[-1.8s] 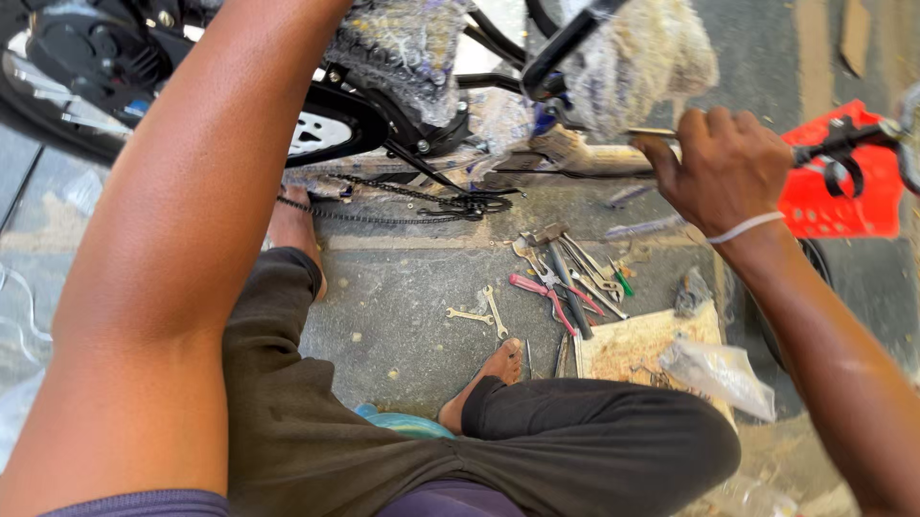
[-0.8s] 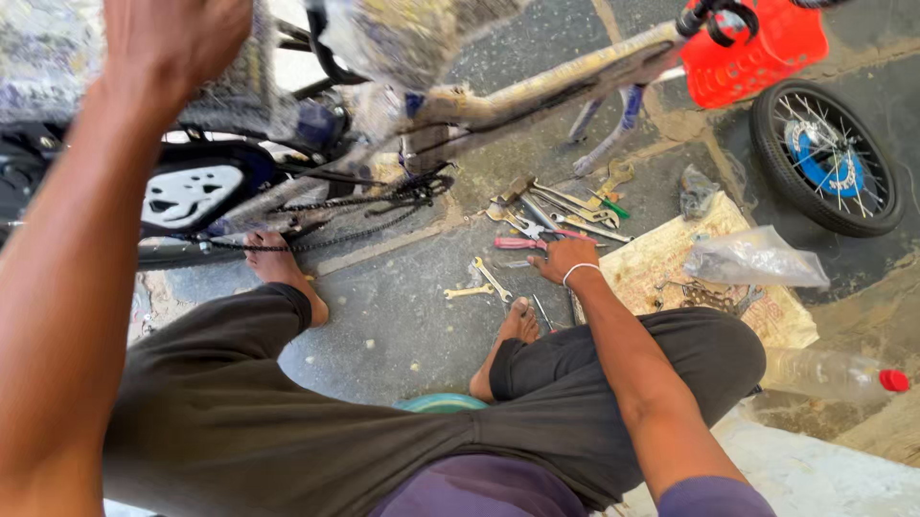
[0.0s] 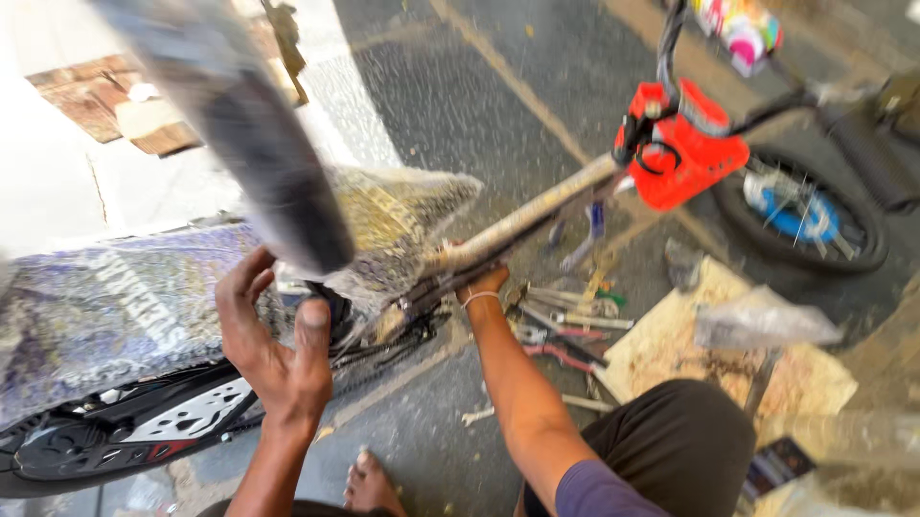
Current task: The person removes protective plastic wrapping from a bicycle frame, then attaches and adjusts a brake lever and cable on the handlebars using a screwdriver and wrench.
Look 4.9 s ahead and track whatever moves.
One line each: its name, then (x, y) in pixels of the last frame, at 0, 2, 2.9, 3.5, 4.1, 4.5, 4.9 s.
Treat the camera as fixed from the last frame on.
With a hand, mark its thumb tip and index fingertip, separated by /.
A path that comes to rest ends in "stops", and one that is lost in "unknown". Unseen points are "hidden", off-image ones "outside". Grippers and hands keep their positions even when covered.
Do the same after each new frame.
wrapped bicycle with red basket: (460, 261) (367, 177) (380, 186) (247, 272) (287, 421) stops
left hand: (318, 311)/(261, 259) (183, 298)/(164, 288) (127, 239)/(154, 248) (191, 247)/(209, 255) (219, 398)/(225, 391) outside outside
right hand: (494, 249)/(468, 237) (379, 147)/(395, 148) (520, 120)/(511, 126) (530, 206)/(542, 200) (503, 482)/(507, 472) (434, 477)/(435, 465) (434, 470)/(436, 456)

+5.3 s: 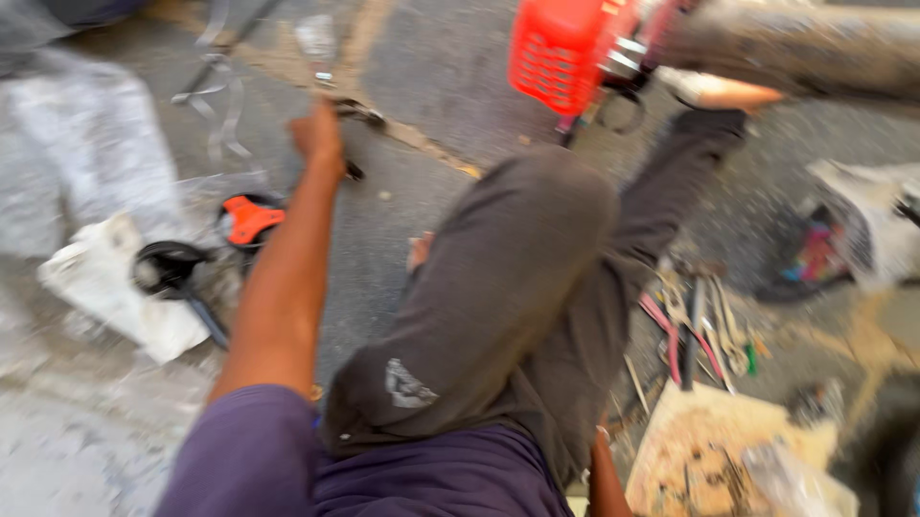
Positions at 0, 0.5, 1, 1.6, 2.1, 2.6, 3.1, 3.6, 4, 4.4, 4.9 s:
black brake caliper: (349, 122) (412, 187) (540, 321) (493, 283) (490, 258) (483, 259) (492, 264) (573, 252) (714, 431) (571, 400) (583, 405)
red-handled screwdriver: (758, 438) (758, 438) (705, 409) (501, 335) (484, 277) (483, 270) (479, 313) (628, 381) (670, 364) stops
small open-ended wrench: (723, 365) (723, 365) (723, 365) (723, 365) (723, 365) (723, 365) (723, 365) (723, 365) (723, 365) (714, 446) (651, 490)
left hand: (339, 99)/(322, 120) (320, 128)/(324, 140) (466, 257)/(472, 286) (468, 251)/(475, 297) (457, 238)/(462, 266) (448, 240)/(445, 267) (455, 241)/(454, 273) (429, 215)/(454, 248) (434, 301)/(418, 343) (501, 352)/(489, 255) (556, 374)/(570, 294)
right hand: (550, 323)/(560, 316) (570, 359)/(584, 352) (648, 415)/(658, 390) (493, 416)/(510, 387) (498, 391)/(510, 379) (454, 389)/(479, 364) (465, 414)/(468, 397) (620, 375)/(611, 374) (572, 336)/(579, 336) (574, 335)/(585, 331) (603, 405)/(578, 381)

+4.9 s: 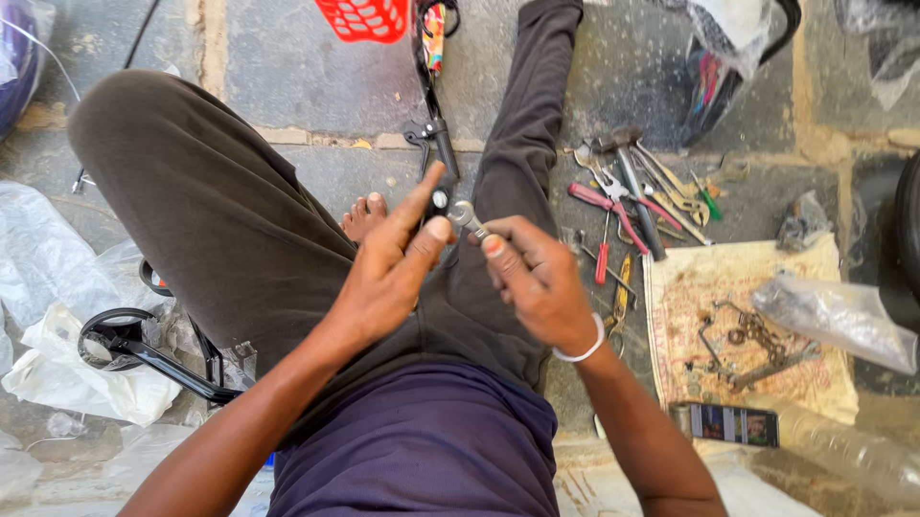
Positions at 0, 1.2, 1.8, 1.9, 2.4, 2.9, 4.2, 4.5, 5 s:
black brake caliper: (438, 215) (414, 297) (413, 326) stops
small open-ended wrench: (477, 228) (452, 276) (459, 298) (459, 297) (465, 266) (427, 313) (449, 315) (487, 265) (443, 298)
left hand: (443, 229)/(436, 170) (422, 319)/(425, 262) (405, 291)/(430, 297) (384, 276)/(419, 292) (397, 277)/(435, 297) (391, 278)/(431, 297) stops
right hand: (491, 240)/(475, 239) (443, 296)/(440, 264) (439, 311)/(428, 285) (438, 311)/(433, 289) (466, 281)/(458, 267) (427, 327)/(426, 305) (455, 323)/(457, 312) (482, 290)/(477, 278) (468, 300)/(457, 286)

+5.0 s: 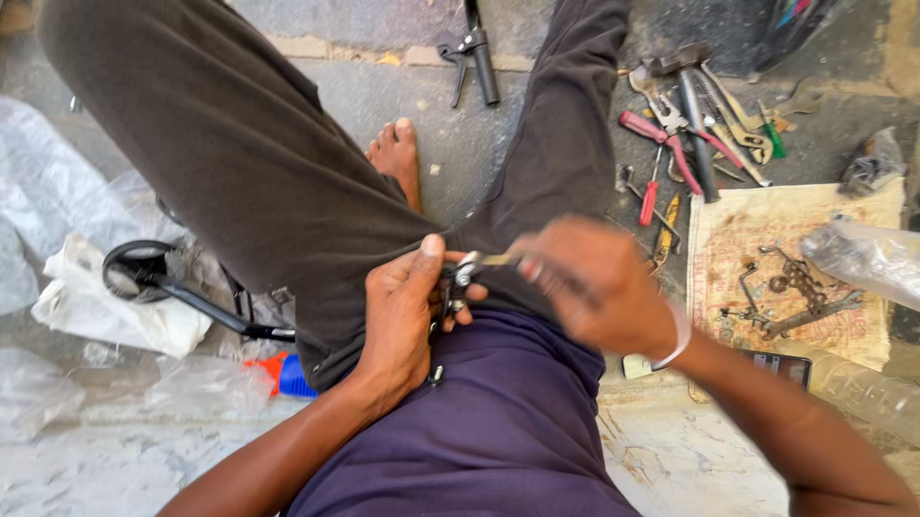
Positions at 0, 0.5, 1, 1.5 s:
small open-ended wrench: (496, 261) (481, 258) (490, 273) (496, 281)
left hand: (431, 234)/(469, 256) (431, 238)/(470, 258) (439, 237)/(480, 263) (446, 246)/(479, 261)
right hand: (524, 266)/(513, 249) (531, 252)/(512, 235) (510, 278)/(513, 255) (500, 282)/(499, 283)

